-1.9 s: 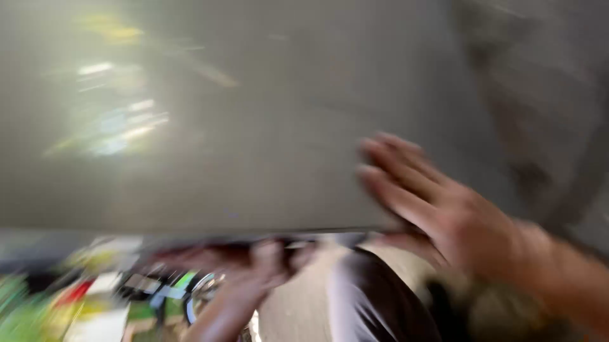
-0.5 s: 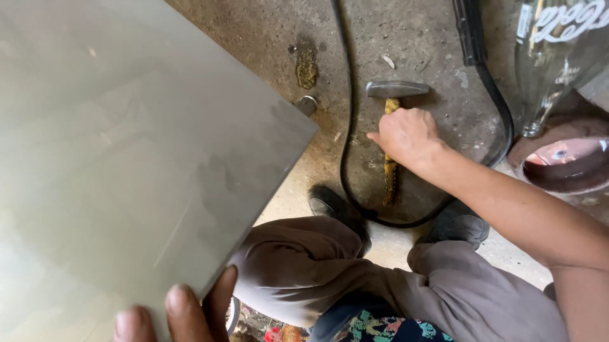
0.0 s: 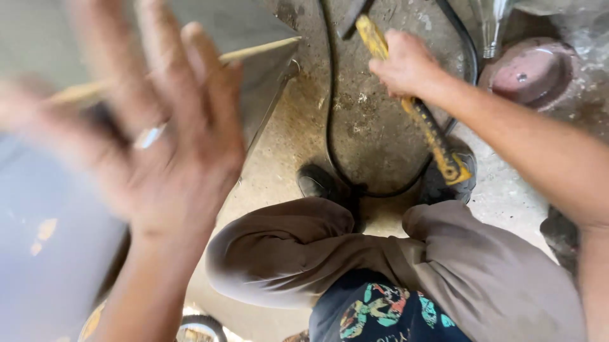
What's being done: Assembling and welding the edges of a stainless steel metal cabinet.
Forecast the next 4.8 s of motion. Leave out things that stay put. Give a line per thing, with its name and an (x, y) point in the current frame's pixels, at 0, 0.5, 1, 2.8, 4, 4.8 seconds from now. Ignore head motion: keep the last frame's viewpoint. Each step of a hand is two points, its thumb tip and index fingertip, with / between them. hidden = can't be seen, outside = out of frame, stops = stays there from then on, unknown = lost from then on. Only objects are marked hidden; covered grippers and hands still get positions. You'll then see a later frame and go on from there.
yellow-handled hammer: (400, 81) (340, 107) (320, 128) hidden (397, 128) (397, 128)
black welding electrode holder with cable: hidden hidden hidden hidden (341, 130) (356, 134)
left hand: (205, 140)/(177, 111) (258, 55)/(254, 58) (250, 67)/(244, 68) (278, 54)/(261, 68) (345, 152)/(336, 147) (343, 162)/(335, 156)
right hand: (374, 58)/(382, 55) (336, 74)/(331, 84) (307, 103)/(298, 107) (397, 31)/(391, 46) (312, 136)/(313, 133) (296, 133)/(300, 134)

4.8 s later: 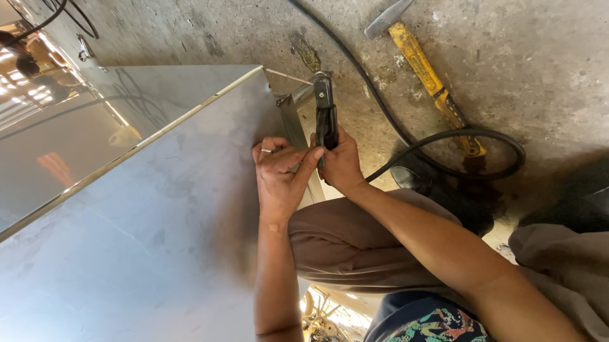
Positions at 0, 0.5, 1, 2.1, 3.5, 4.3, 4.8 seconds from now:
left hand: (323, 152)/(317, 150) (320, 153)/(316, 150) (320, 152)/(315, 149) (322, 154)/(315, 153) (323, 155)/(317, 151) (325, 158)/(316, 163) (322, 155)/(314, 162)

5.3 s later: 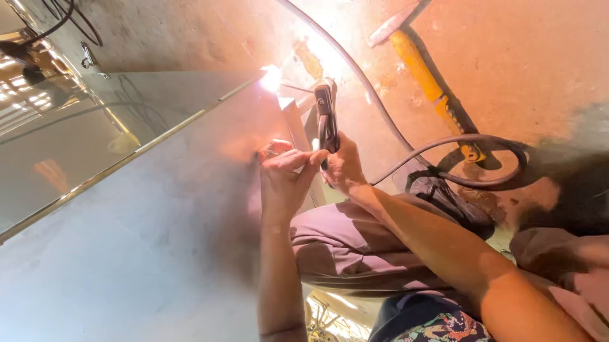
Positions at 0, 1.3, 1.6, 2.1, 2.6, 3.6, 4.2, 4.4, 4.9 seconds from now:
yellow-handled hammer: (423, 76) (423, 76) (423, 76) (416, 80) (322, 120) (311, 54) (324, 35) (337, 9) (476, 72)
black welding electrode holder with cable: (327, 124) (489, 37) outside outside stops
left hand: (324, 155)/(321, 151) (303, 183)/(297, 177) (299, 187)/(294, 175) (222, 159)/(215, 161) (213, 102)/(195, 118) (200, 101)/(212, 105) (221, 99)/(212, 87) (246, 98)/(234, 87) (384, 110)/(378, 108)
right hand: (318, 146)/(321, 146) (482, 60)/(513, 45) (442, 14)/outside (399, 79)/(422, 65) (310, 114)/(316, 123) (300, 79)/(318, 72) (319, 56)/(332, 52) (331, 38)/(353, 29) (457, 75)/(481, 77)

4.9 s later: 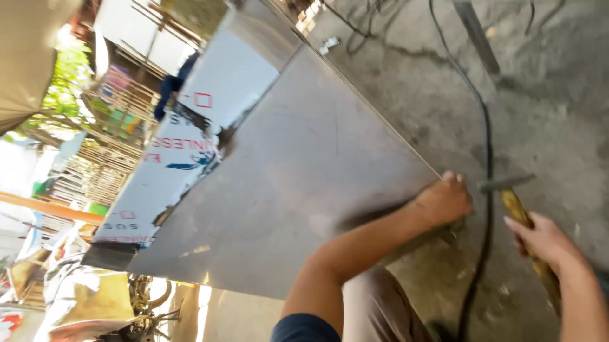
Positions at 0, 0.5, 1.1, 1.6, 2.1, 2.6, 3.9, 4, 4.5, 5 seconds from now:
yellow-handled hammer: (527, 231) (468, 148) (466, 144) (489, 134) (462, 152) (470, 143) (482, 141) (482, 144) (485, 139) (478, 147)
left hand: (465, 208)/(460, 203) (391, 142)/(389, 128) (393, 135)/(393, 122) (397, 131)/(395, 121) (396, 131)/(395, 121) (394, 133)/(394, 120) (394, 134)/(392, 125) stops
right hand: (516, 223)/(528, 236) (440, 153)/(449, 156) (447, 157)/(455, 159) (460, 146)/(466, 150) (441, 167)/(444, 166) (456, 156)/(458, 157) (461, 154)/(463, 152) (462, 155)/(463, 152) (464, 150)/(463, 144) (462, 154)/(457, 146)

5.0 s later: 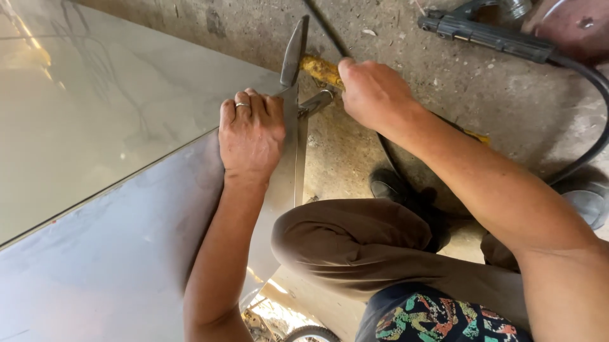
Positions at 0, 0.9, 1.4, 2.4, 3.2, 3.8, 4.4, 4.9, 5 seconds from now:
yellow-handled hammer: (362, 85) (350, 82) (336, 122) (336, 117) (357, 77) (364, 75) (350, 78) (309, 105) (304, 121)
left hand: (270, 107)/(262, 101) (269, 102)/(262, 97) (272, 89)/(259, 93) (239, 121)/(220, 112) (264, 114)/(259, 108) (266, 108)/(259, 109) (265, 106)/(260, 105) (298, 116)/(307, 87) (294, 133)/(303, 105)
right hand: (358, 87)/(351, 76) (336, 95)/(346, 88) (320, 119)/(327, 110) (322, 119)/(334, 110) (341, 82)/(346, 79) (356, 85)/(358, 80) (342, 94)/(350, 88) (317, 121)/(317, 91) (322, 134)/(312, 104)

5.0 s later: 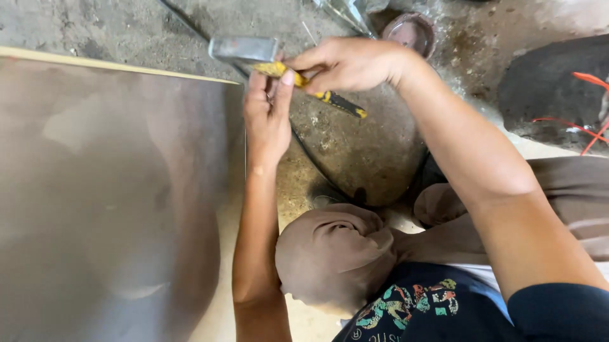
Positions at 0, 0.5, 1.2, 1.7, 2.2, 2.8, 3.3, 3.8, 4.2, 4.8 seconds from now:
yellow-handled hammer: (285, 76) (277, 105) (280, 107) (293, 66) (276, 84) (276, 93) (274, 91) (274, 92) (277, 93) (280, 96)
black welding electrode holder with cable: (366, 54) (365, 56) outside outside outside outside (327, 49) (327, 63) (322, 47) (319, 65)
left hand: (287, 76)/(285, 59) (290, 101)/(280, 90) (293, 97)/(278, 95) (300, 50)/(300, 71) (281, 61)/(278, 72) (286, 67)/(282, 73) (282, 67)/(282, 72) (281, 67)/(276, 74) (286, 72)/(275, 77) (292, 78)/(285, 79)
right hand: (305, 86)/(284, 69) (364, 54)/(369, 50) outside outside outside (349, 8)/outside (334, 68)/(324, 58) (335, 79)/(327, 67) (329, 66)/(316, 56) (332, 82)/(328, 65)

